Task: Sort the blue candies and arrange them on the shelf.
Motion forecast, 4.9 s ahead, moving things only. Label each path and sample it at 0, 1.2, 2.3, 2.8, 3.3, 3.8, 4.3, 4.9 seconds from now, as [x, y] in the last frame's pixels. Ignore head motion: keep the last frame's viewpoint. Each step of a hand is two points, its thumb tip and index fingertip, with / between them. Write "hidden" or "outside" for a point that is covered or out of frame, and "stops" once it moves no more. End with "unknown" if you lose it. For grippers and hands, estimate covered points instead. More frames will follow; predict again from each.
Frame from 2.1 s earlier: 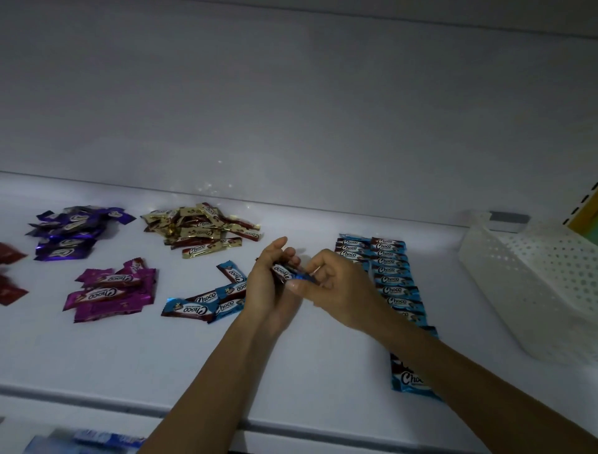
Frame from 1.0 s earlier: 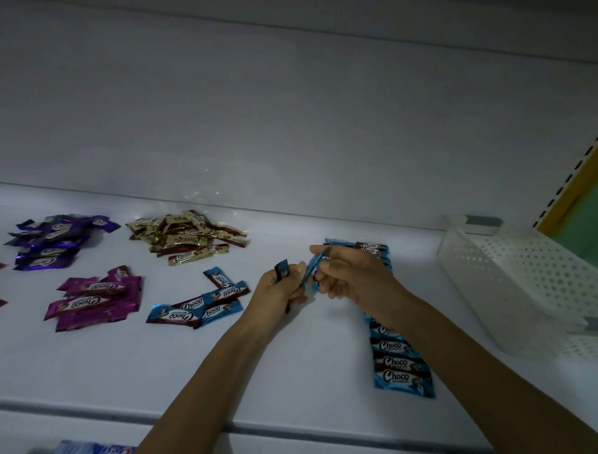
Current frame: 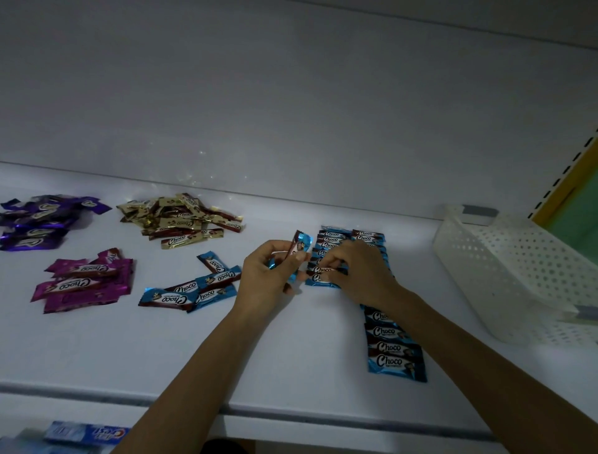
blue Choco candy: [324, 275] [321, 287] hidden hidden hidden hidden hidden hidden
blue Choco candy: [296, 251] [278, 267] [320, 301] [321, 299] [321, 296] [321, 296] [321, 296] hidden
bunch of blue Choco candies: [193, 287] [193, 287] [193, 287] [192, 291] [201, 260] [252, 260] [248, 241] [267, 257]
blue Choco candy: hidden hidden hidden hidden hidden [256, 279] [264, 247] [279, 308]
left hand: [301, 249]/[301, 245] [268, 237]/[276, 219] [302, 259]/[308, 265] [253, 292]/[247, 258] [213, 214]/[220, 238] [248, 228]/[254, 234] [245, 233]/[250, 234] [266, 234]/[267, 240]
right hand: [320, 268]/[318, 261] [327, 285]/[333, 283] [321, 292]/[323, 273] [296, 278]/[293, 272] [239, 263]/[237, 261] [278, 284]/[278, 279] [285, 246]/[280, 236] [293, 297]/[301, 289]

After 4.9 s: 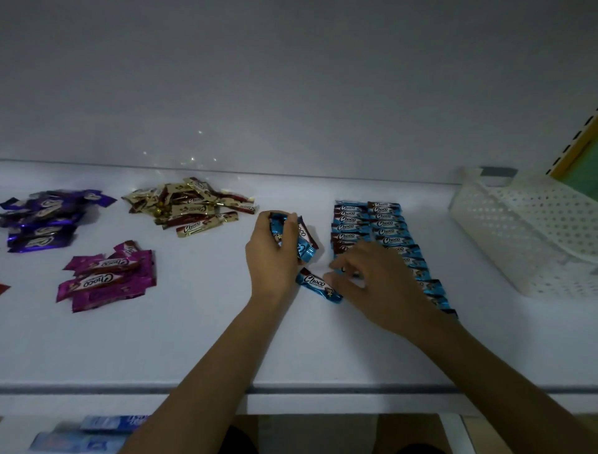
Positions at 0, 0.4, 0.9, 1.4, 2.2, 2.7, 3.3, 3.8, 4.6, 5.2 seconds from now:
bunch of blue Choco candies: [295, 236] [313, 246] [325, 255] [300, 238] [331, 248] [325, 243] [300, 228] [309, 235] [330, 248] [319, 253]
blue Choco candy: [320, 286] [355, 275] [362, 273] [362, 273] hidden hidden hidden hidden hidden hidden
blue Choco candy: hidden hidden [345, 255] [364, 282] [364, 284] [364, 284] [364, 284] hidden hidden hidden
blue Choco candy: hidden hidden hidden hidden [342, 240] [352, 238] [364, 264] [364, 282] [357, 296] [357, 296]
blue Choco candy: hidden hidden hidden hidden hidden hidden hidden hidden [343, 250] [364, 268]
left hand: [290, 212]/[292, 218] [319, 224]/[317, 226] [339, 238]/[336, 236] [315, 228]/[306, 214] [352, 256]/[347, 213] [340, 243]/[341, 258] [306, 228]/[319, 216] [322, 226]/[329, 226] [346, 239]/[353, 255] [339, 248]/[348, 245]
right hand: [326, 274]/[331, 265] [351, 276]/[354, 257] [346, 241]/[344, 239] [358, 271]/[357, 270] [350, 236]/[347, 235] [354, 240]/[345, 233] [365, 261]/[357, 251] [368, 271]/[382, 263] [347, 235]/[344, 236] [367, 263]/[367, 258]

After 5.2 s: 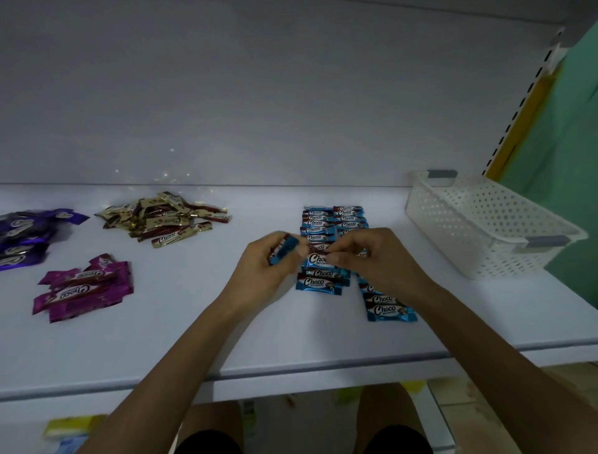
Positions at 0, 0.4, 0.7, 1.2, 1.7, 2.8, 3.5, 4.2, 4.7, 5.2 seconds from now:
blue Choco candy: [323, 260] [319, 288] [325, 296] hidden hidden hidden hidden hidden hidden hidden
blue Choco candy: hidden [268, 251] [287, 263] [304, 288] [323, 287] [319, 298] stops
bunch of pink Choco candies: [86, 287] [86, 287] [86, 287] [86, 287] [86, 287] [114, 286] [173, 242] [220, 237] stops
pink Choco candy: hidden hidden hidden hidden hidden hidden [216, 229] [254, 229] [264, 208] [264, 213]
left hand: [301, 245]/[309, 242] [268, 248]/[273, 244] [279, 251]/[277, 253] [287, 298]/[288, 305] [271, 292]/[272, 291] [129, 288]/[129, 266] [183, 234]/[185, 228] [226, 226]/[221, 219] stops
right hand: [327, 256]/[325, 252] [322, 275]/[325, 260] [326, 238]/[304, 259] [302, 279]/[297, 279] [322, 281]/[321, 277] [160, 260]/[151, 259] [230, 223]/[222, 230] [255, 233]/[261, 231] [266, 209]/[261, 207] [263, 206]/[258, 214]

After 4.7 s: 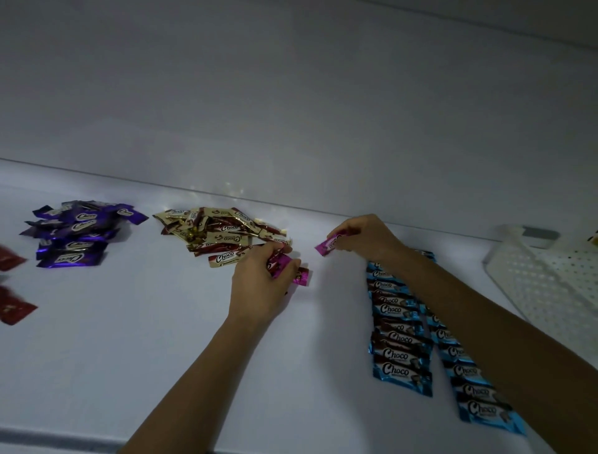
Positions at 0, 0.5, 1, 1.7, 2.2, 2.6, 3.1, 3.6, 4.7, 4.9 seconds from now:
bunch of pink Choco candies: [284, 267] [283, 266] [283, 266] [279, 260] [268, 257] [270, 257] [268, 253] [253, 251] [270, 256] [271, 255]
pink Choco candy: hidden hidden hidden hidden [317, 266] [319, 266] [324, 240] stops
pink Choco candy: hidden hidden hidden hidden hidden hidden hidden [274, 262] [316, 286] [313, 282]
left hand: [295, 257]/[289, 242] [295, 255]/[291, 243] [296, 256]/[291, 245] [289, 250]/[286, 241] [282, 245]/[281, 239] [287, 248]/[286, 245] [284, 242]/[287, 240] [268, 237]/[272, 231] [287, 247]/[286, 238] [288, 249]/[288, 240]
right hand: [335, 242]/[328, 238] [329, 236]/[321, 244] [333, 249]/[326, 237] [308, 231]/[309, 243] [328, 265]/[323, 262] [319, 269]/[323, 264] [329, 239]/[330, 232] [274, 274]/[276, 264] [331, 269]/[312, 259] [317, 284]/[313, 271]

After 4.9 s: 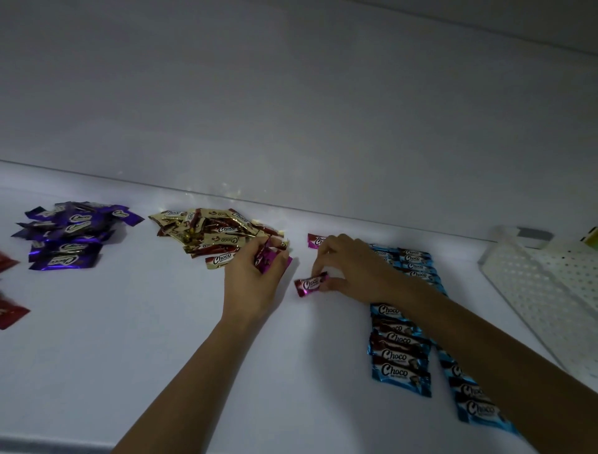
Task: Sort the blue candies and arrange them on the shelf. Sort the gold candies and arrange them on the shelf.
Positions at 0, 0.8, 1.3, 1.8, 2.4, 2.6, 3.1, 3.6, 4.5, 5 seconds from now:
bunch of pink Choco candies: [270, 256] [262, 251] [265, 252] [251, 249] [261, 251] [263, 257] [262, 253] [263, 255] [259, 252] [271, 254]
pink Choco candy: [311, 284] [318, 262] [322, 248] stops
pink Choco candy: hidden [294, 260] [316, 279] [319, 254] stops
pink Choco candy: hidden hidden hidden hidden [287, 276] [305, 260] [318, 282] [322, 266] stops
pink Choco candy: hidden hidden hidden hidden hidden [282, 277] [289, 268] [291, 267] [335, 251] [326, 274]
left hand: [287, 250]/[287, 242] [274, 235]/[284, 244] [281, 238]/[284, 242] [272, 239]/[271, 228] [274, 241]/[274, 240] [274, 246]/[270, 241] [283, 251]/[265, 233] [279, 251]/[274, 243] [272, 245]/[273, 246] [285, 250]/[290, 245]
right hand: [316, 285]/[311, 272] [293, 259]/[294, 256] [318, 276]/[327, 277] [324, 235]/[332, 252] [286, 278]/[287, 278] [311, 266]/[310, 264] [325, 265]/[331, 279] [316, 264]/[318, 256] [342, 267]/[345, 259] [324, 276]/[324, 265]

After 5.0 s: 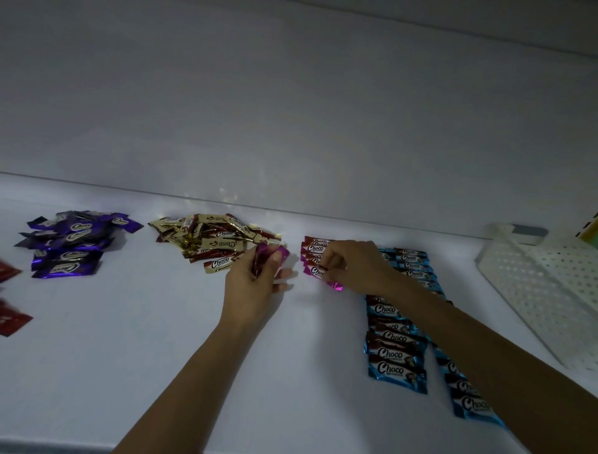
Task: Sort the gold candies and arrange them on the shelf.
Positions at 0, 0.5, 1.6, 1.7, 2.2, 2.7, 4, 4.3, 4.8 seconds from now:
bunch of pink Choco candies: [267, 256] [265, 256] [268, 256] [273, 258] [274, 272] hidden hidden hidden hidden
pink Choco candy: hidden [293, 267] [311, 288] [317, 279] [320, 280] [320, 280] hidden hidden hidden
pink Choco candy: hidden hidden hidden hidden [304, 259] [306, 302] [314, 288] stops
pink Choco candy: hidden hidden hidden hidden hidden hidden [278, 274] [292, 267] [310, 266]
left hand: [281, 253]/[285, 248] [288, 251]/[288, 261] [282, 256]/[283, 251] [286, 257]/[289, 251] [294, 261]/[288, 253] [261, 245]/[274, 253] [280, 254]/[277, 251] [280, 253]/[271, 258] [300, 276]/[297, 275]
right hand: [320, 277]/[320, 267] [301, 257]/[298, 262] [311, 286]/[316, 279] [319, 275]/[324, 269] [316, 251]/[313, 259] [327, 296]/[313, 295] [306, 271]/[300, 279] [290, 284]/[289, 279] [318, 248]/[312, 259]

